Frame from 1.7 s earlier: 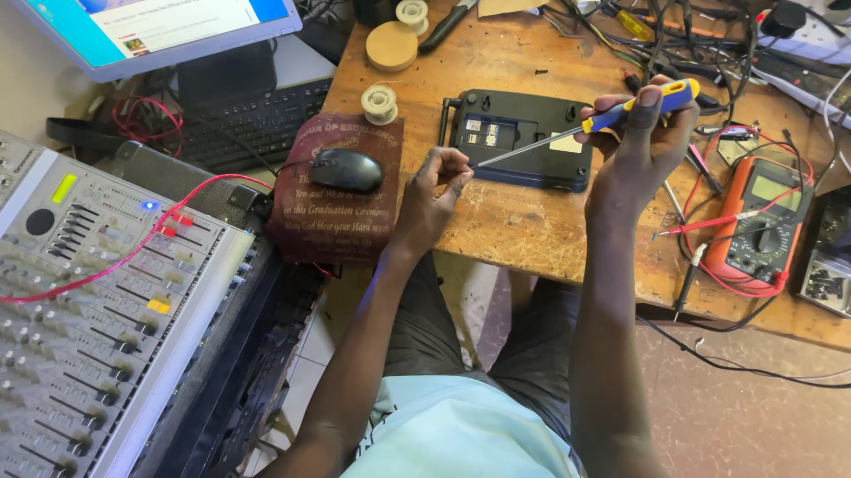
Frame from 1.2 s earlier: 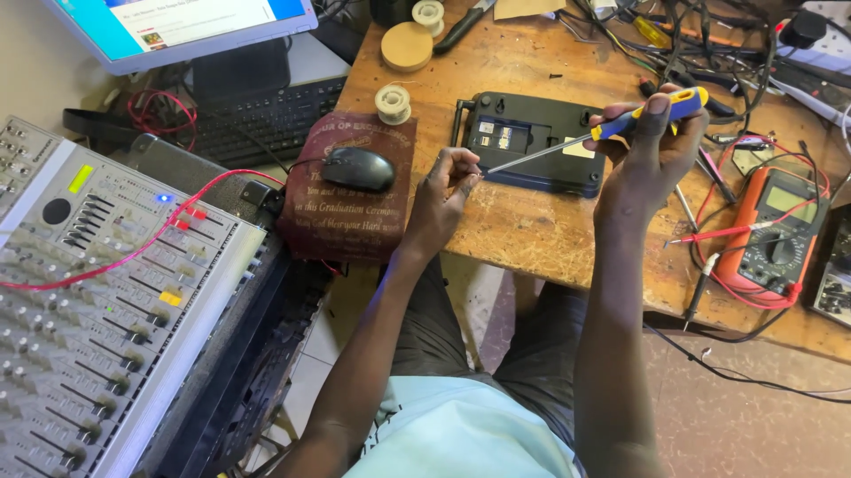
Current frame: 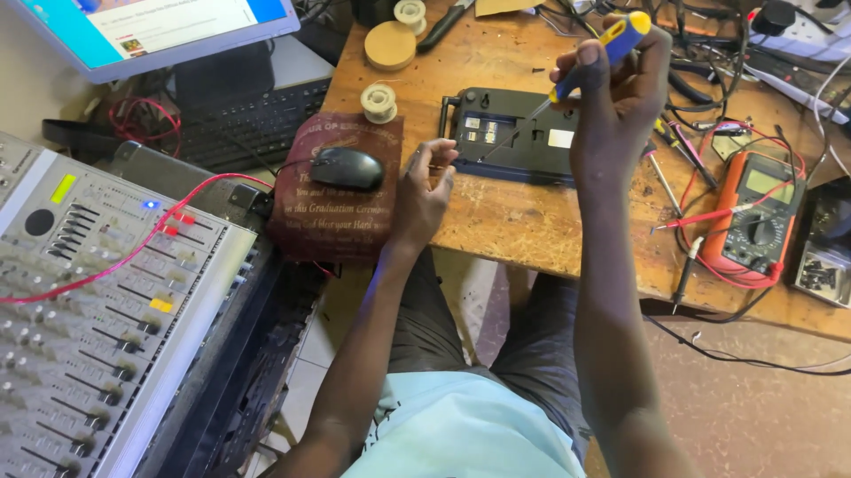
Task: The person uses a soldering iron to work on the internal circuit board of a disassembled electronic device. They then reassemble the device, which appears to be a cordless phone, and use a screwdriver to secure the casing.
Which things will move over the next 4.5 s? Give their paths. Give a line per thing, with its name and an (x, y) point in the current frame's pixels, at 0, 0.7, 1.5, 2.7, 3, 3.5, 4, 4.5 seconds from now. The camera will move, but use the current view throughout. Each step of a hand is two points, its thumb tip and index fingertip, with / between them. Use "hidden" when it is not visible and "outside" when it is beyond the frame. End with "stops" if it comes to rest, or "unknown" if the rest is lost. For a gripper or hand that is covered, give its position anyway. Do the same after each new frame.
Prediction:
blue and yellow screwdriver: (572, 81) (515, 76) (490, 65) (504, 64) (493, 62) (504, 62) (500, 65) (495, 58)
left hand: (450, 172)/(454, 146) (448, 175)/(459, 149) (449, 173)/(458, 149) (477, 143)/(481, 139) (478, 145)/(471, 144) (488, 150)/(474, 139) (476, 147)/(484, 145) (477, 144)/(479, 141)
right hand: (590, 43)/(606, 31) (505, 58)/(525, 41) (462, 62)/(486, 39) (486, 53)/(494, 20) (443, 73)/(489, 38) (455, 66)/(511, 45) (485, 61)/(486, 21) (485, 53)/(487, 4)

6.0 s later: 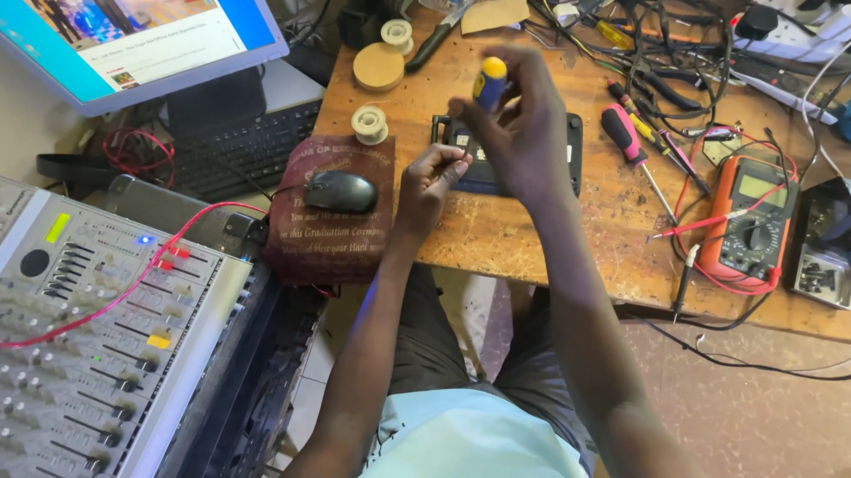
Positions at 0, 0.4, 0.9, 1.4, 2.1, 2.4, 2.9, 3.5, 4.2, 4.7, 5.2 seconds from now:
blue and yellow screwdriver: (485, 96) (482, 111) (467, 112) (477, 103) (503, 84) (507, 80) (513, 77) (482, 73) (469, 74) (461, 67) (456, 70)
left hand: (465, 163)/(467, 160) (477, 171)/(455, 166) (470, 170)/(453, 169) (455, 160)/(460, 158) (466, 169)/(463, 169) (458, 169)/(457, 162) (458, 167)/(457, 161) (447, 149)/(447, 142) (450, 167)/(443, 142) (439, 178)/(445, 145) (450, 156)/(450, 144)
right hand: (449, 100)/(483, 64) (437, 116)/(457, 60) (448, 137)/(459, 70) (450, 122)/(455, 96) (470, 101)/(478, 71) (470, 96)/(481, 66) (478, 91)/(486, 60) (494, 33)/(477, 11) (454, 43)/(468, 21) (439, 58)/(457, 37) (426, 73)/(448, 42)

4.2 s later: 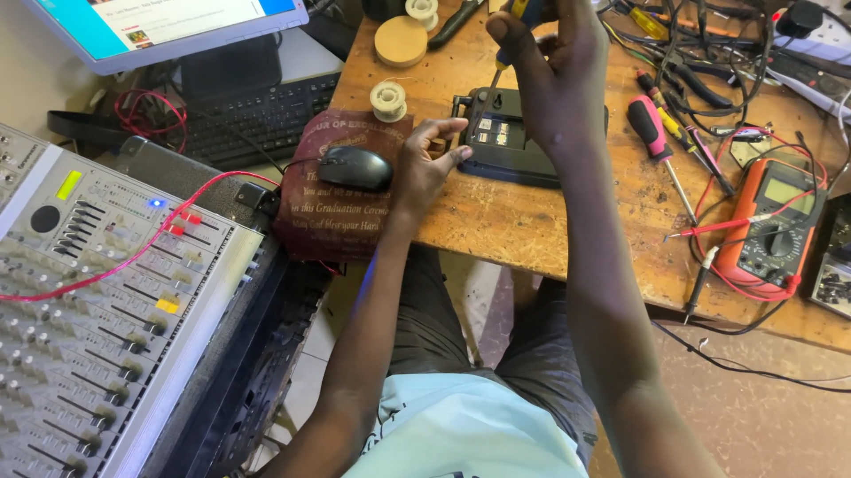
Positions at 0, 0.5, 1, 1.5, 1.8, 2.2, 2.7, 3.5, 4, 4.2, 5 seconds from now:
blue and yellow screwdriver: (508, 48) (499, 40) (493, 43) (478, 56) (498, 68) (480, 55) (481, 50) (510, 76) (595, 57) (613, 76) (670, 79)
left hand: (471, 149)/(465, 123) (458, 160)/(468, 126) (472, 138)/(472, 125) (464, 137)/(479, 134) (486, 131)/(475, 134) (482, 132)/(488, 121) (481, 131)/(471, 133) (458, 129)/(469, 111) (451, 147)/(461, 127) (450, 171)/(463, 152) (502, 172)/(508, 170)
right hand: (496, 12)/outside (478, 28)/(497, 7) (461, 44)/(487, 13) (472, 47)/(469, 17) (437, 53)/(518, 32) (480, 48)/(462, 12) (437, 59)/(493, 28) (457, 53)/(488, 51) (540, 11)/(557, 47) (587, 89)/(593, 65) (675, 16)/(691, 23)

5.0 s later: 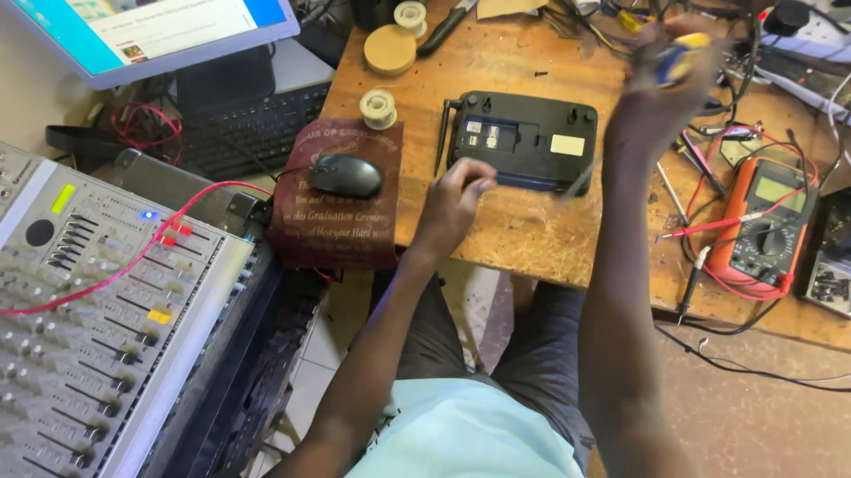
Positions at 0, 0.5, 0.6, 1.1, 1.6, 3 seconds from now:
blue and yellow screwdriver: (649, 86) (654, 111) (652, 111) (630, 105) (586, 84) (682, 74)
left hand: (489, 180)/(496, 178) (508, 169)/(512, 157) (508, 170)/(512, 158) (497, 175)/(499, 162) (503, 177)/(503, 157) (585, 187)/(538, 131)
right hand: (651, 24)/(667, 31) (744, 26)/(725, 42) (745, 26)/(728, 42) (715, 45)/(702, 40) (590, 45)/(609, 6) (738, 2)/outside

